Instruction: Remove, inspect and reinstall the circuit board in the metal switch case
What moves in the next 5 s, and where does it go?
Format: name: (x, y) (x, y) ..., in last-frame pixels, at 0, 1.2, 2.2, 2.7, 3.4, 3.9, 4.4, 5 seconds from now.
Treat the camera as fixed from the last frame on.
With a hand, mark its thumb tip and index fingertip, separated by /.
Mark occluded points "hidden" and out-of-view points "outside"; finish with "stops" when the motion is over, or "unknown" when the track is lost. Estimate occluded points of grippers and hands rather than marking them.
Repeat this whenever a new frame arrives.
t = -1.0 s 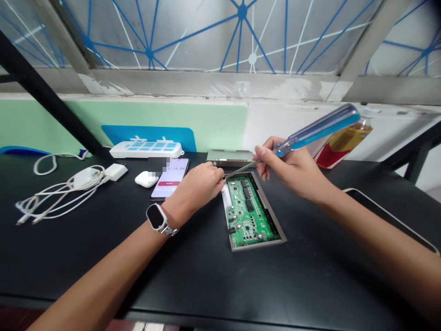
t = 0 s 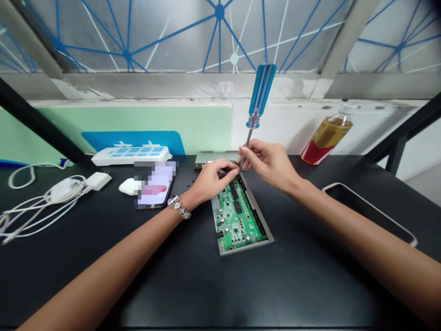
blue-handled screwdriver: (256, 115) (253, 120) (245, 120) stops
right hand: (241, 151)/(242, 161) (236, 156)/(242, 162) stops

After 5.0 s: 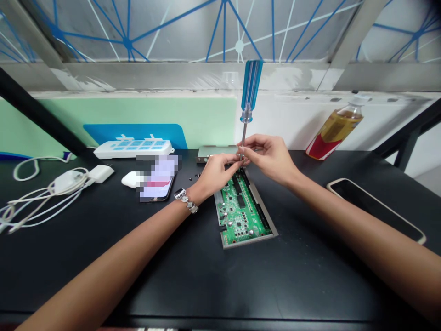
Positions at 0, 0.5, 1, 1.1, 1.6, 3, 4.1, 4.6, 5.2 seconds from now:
right hand: (238, 152)/(240, 151) (237, 152)/(240, 150) (239, 151)/(241, 151) (238, 151)/(241, 151) (237, 152)/(238, 150) (236, 146)/(234, 145) (240, 120)/(245, 126) (238, 123)/(240, 125) (239, 122)/(249, 117)

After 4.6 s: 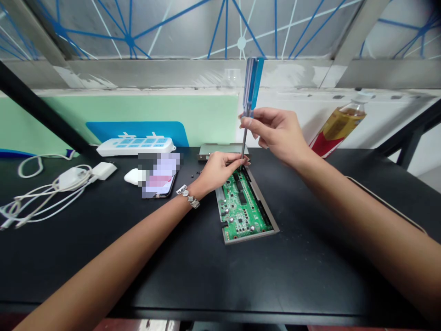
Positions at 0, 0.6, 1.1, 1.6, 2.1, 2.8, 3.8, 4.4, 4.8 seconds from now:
blue-handled screwdriver: (249, 108) (254, 107) (255, 101) (246, 134) (245, 141) (265, 123) (265, 124) (264, 125) (266, 116)
left hand: (247, 160)/(251, 164) (247, 160)/(251, 164) (244, 154)/(247, 155) (196, 150)/(199, 156) (200, 158)/(202, 160) (207, 173)/(208, 165) (205, 176)/(206, 179) (204, 177)/(206, 181) (211, 175)/(211, 176)
right hand: (240, 120)/(242, 122) (241, 118)/(251, 114) (239, 118)/(242, 136) (222, 140)/(217, 157) (221, 147)/(215, 158) (240, 127)/(237, 142) (241, 131)/(238, 144) (237, 135)/(238, 148) (232, 137)/(233, 150)

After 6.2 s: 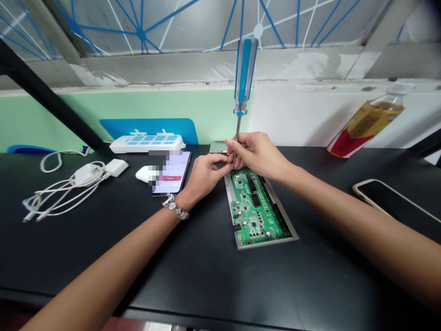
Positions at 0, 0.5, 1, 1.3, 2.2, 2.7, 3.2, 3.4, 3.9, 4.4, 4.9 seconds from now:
blue-handled screwdriver: (241, 103) (237, 102) (238, 104) (238, 105) (243, 104) (240, 105) (237, 104) (239, 104) (238, 104) (236, 105) (229, 105)
right hand: (222, 142)/(229, 157) (227, 146)/(228, 149) (224, 148)/(231, 149) (226, 150)/(231, 148) (226, 150)/(235, 148) (225, 151)/(234, 149) (227, 150)/(235, 148) (227, 150)/(236, 148) (225, 152)/(233, 150) stops

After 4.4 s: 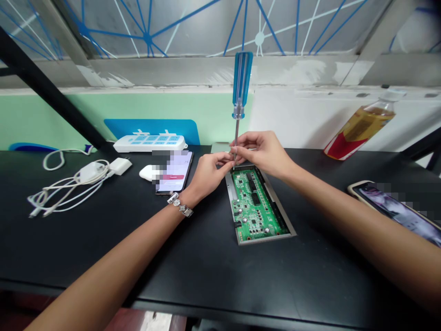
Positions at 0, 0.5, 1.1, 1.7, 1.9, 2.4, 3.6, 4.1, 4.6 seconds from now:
right hand: (227, 151)/(233, 152) (227, 154)/(233, 153) (227, 150)/(235, 153) (227, 151)/(234, 151) (226, 151)/(236, 151) (228, 150)/(230, 148) (235, 107)/(231, 114) (223, 118)/(240, 120) unknown

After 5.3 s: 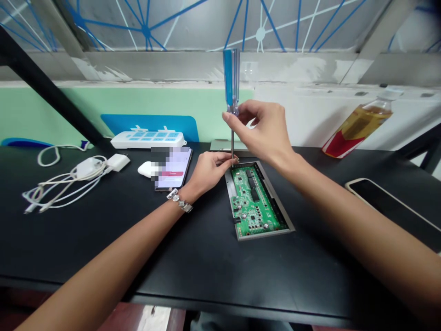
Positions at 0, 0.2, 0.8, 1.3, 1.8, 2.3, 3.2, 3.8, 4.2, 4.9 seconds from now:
blue-handled screwdriver: (232, 104) (232, 103) (234, 103) (258, 79) (368, 100) (363, 121) (251, 137) (282, 132) (285, 132) (323, 94)
metal switch case with green circuit board: (256, 200) (256, 200) (248, 203) (249, 208) (267, 213) (263, 208) (268, 210) stops
left hand: (237, 160)/(240, 161) (238, 161)/(240, 161) (239, 161)/(241, 162) (238, 168)/(237, 170) (233, 185)/(240, 169) (250, 189)/(253, 166) (193, 159)/(198, 158) (216, 178)/(211, 179) (214, 177)/(210, 182) (243, 177)/(243, 172)
right hand: (218, 116)/(232, 126) (224, 111)/(221, 121) (224, 115)/(227, 125) (242, 95)/(240, 91) (339, 114)/(329, 112) (354, 123)/(333, 115) (236, 137)/(236, 144) (266, 129)/(265, 138) (268, 129)/(269, 138) (276, 126)/(267, 143)

